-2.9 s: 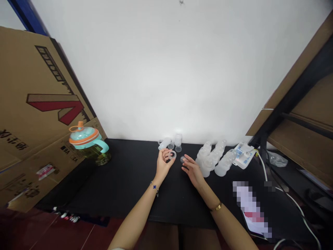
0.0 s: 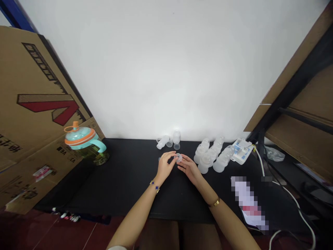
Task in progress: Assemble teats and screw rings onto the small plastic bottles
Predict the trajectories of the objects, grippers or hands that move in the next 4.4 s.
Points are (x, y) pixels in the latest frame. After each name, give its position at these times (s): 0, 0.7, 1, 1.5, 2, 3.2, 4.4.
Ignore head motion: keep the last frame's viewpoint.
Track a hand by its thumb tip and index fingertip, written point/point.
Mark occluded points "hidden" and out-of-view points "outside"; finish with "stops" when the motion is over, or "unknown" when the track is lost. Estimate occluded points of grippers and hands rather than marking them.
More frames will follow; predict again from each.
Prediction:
left hand: (176, 157)/(178, 156) (178, 159)/(180, 158) stops

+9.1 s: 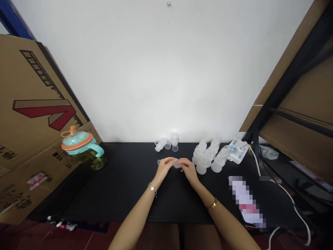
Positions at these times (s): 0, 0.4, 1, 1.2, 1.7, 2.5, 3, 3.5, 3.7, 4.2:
clear silicone teat: (177, 165) (176, 162) (177, 159) (177, 158) stops

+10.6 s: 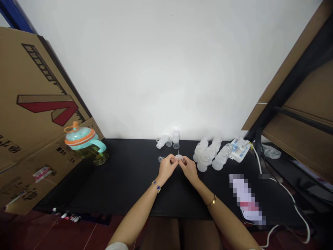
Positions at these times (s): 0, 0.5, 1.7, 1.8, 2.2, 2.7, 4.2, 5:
right hand: (179, 159)/(181, 165) (179, 159)/(180, 164) (179, 158)/(177, 158) (178, 159)/(177, 158) (179, 160)/(177, 160) (179, 160)/(178, 163) (179, 159)/(181, 166) (179, 158)/(177, 159)

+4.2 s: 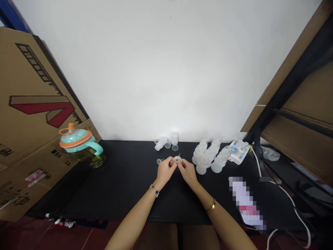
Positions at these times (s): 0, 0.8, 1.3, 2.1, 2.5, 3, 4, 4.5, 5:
right hand: (178, 161)/(179, 168) (178, 161)/(175, 161) (177, 161)/(175, 162) (178, 161)/(176, 164) stops

